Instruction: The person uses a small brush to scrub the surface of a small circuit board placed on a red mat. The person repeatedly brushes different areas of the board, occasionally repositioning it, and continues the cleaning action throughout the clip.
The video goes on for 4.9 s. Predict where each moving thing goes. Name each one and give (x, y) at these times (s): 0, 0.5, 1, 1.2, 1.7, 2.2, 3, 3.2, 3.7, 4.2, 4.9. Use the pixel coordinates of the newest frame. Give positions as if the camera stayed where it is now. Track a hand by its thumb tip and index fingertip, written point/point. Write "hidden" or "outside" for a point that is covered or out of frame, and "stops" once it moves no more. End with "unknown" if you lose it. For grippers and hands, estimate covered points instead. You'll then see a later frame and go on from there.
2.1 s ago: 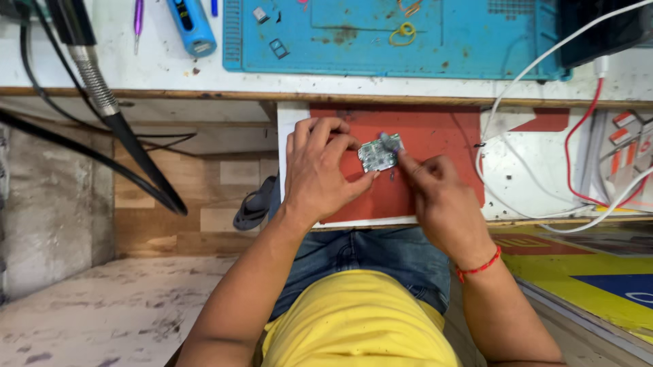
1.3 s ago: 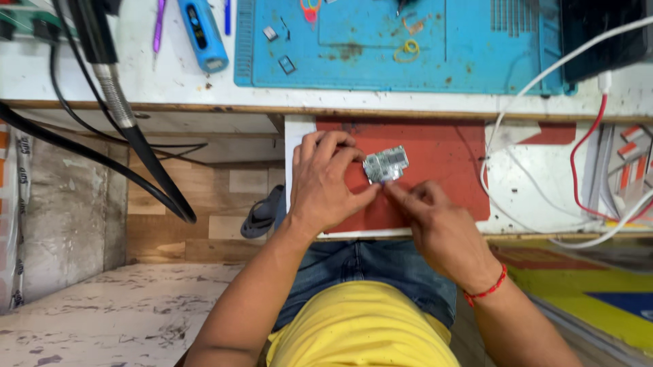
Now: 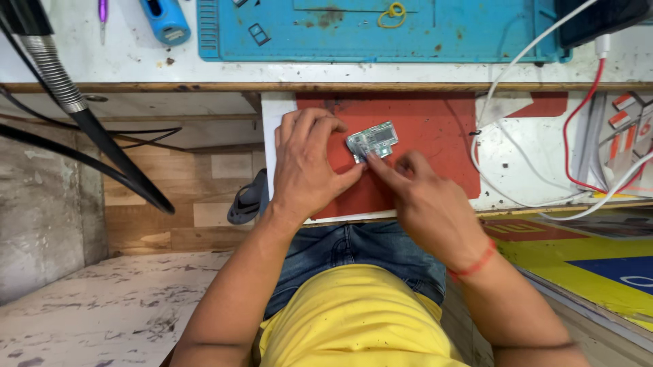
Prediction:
small purple-handled brush: (362, 150) (365, 156) (367, 146) (374, 148) (364, 154) (364, 155) (376, 146) (364, 157) (366, 150) (384, 134) (381, 146)
right hand: (404, 190)/(373, 155) (411, 193)/(380, 162) (403, 183)/(379, 152) (409, 182)/(382, 154) (405, 188)/(379, 159) (406, 190)/(379, 160) (416, 190)/(388, 154) (407, 191)/(377, 159) (405, 187)/(374, 157) (421, 176)/(390, 144) (410, 185)/(390, 150)

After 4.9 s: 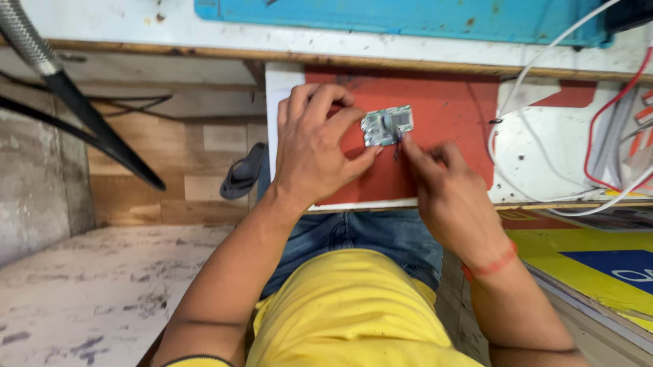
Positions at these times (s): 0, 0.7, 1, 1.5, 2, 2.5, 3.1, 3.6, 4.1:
small purple-handled brush: (394, 129) (376, 141) (384, 129) (391, 120) (401, 115) (405, 116) (388, 132) (376, 140) (378, 137)
right hand: (422, 174)/(404, 135) (420, 188)/(393, 156) (419, 169)/(392, 134) (421, 164)/(399, 130) (431, 162)/(410, 126) (433, 165)/(415, 128) (426, 172)/(403, 136) (414, 173)/(387, 141) (417, 174)/(390, 140)

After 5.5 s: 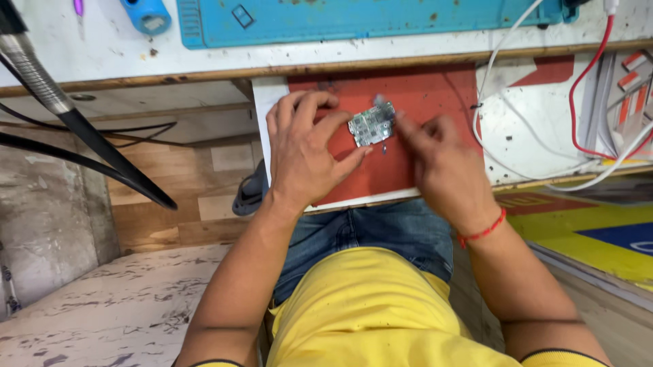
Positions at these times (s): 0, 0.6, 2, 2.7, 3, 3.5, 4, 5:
small purple-handled brush: (387, 109) (372, 130) (382, 109) (386, 104) (372, 130) (369, 132) stops
right hand: (421, 153)/(396, 117) (415, 166)/(387, 136) (418, 154)/(394, 119) (421, 148)/(398, 113) (415, 165)/(385, 133) (409, 169)/(379, 132) (406, 163)/(377, 131) (409, 161)/(379, 129)

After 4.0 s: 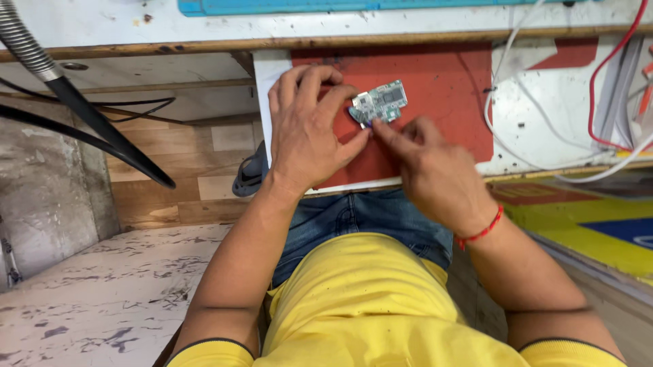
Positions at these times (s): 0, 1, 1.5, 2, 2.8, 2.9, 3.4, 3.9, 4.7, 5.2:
small purple-handled brush: (363, 118) (368, 117) (368, 122) (362, 121) (370, 122) (397, 89) (394, 84) (395, 85) (391, 101) (376, 112)
right hand: (406, 155)/(378, 122) (409, 153)/(380, 119) (411, 155)/(380, 123) (409, 155)/(378, 124) (415, 159)/(384, 128) (425, 135)/(407, 102) (424, 129)/(404, 94) (424, 130)/(403, 95) (427, 141)/(401, 108) (423, 146)/(389, 117)

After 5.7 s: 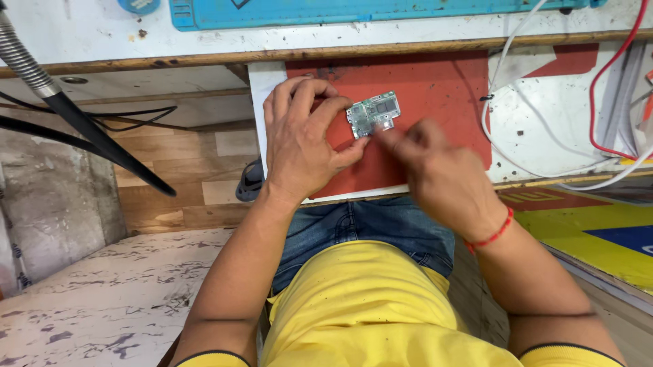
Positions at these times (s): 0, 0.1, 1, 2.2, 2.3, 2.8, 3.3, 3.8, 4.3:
small purple-handled brush: (366, 123) (381, 112) (375, 115) (382, 102) (363, 127) (357, 127) (381, 120) (365, 130) (357, 129)
right hand: (416, 155)/(381, 127) (423, 149)/(391, 119) (417, 155)/(388, 121) (404, 139)/(391, 108) (409, 169)/(376, 140) (400, 156)/(371, 125) (414, 159)/(388, 118) (410, 167)/(380, 137) (409, 161)/(371, 129)

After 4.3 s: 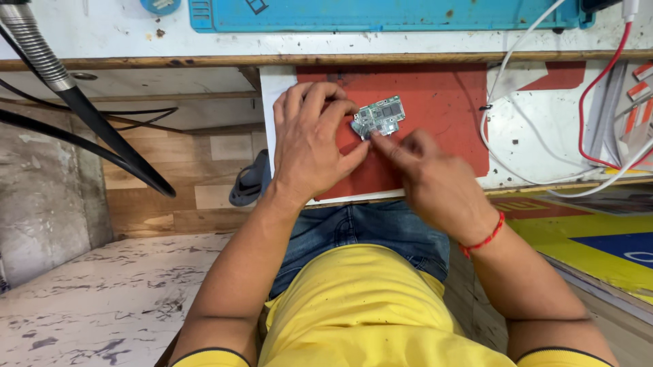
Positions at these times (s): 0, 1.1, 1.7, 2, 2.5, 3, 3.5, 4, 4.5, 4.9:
small purple-handled brush: (363, 131) (374, 121) (393, 95) (386, 100) (385, 109) (387, 105) (387, 109) (383, 109) (378, 106) (391, 107)
right hand: (413, 163)/(377, 131) (410, 154)/(382, 124) (416, 138)/(399, 108) (417, 148)/(397, 109) (418, 149)/(394, 117) (417, 151)/(397, 116) (418, 156)/(396, 120) (419, 154)/(394, 120) (415, 150)/(392, 117) (416, 145)/(401, 115)

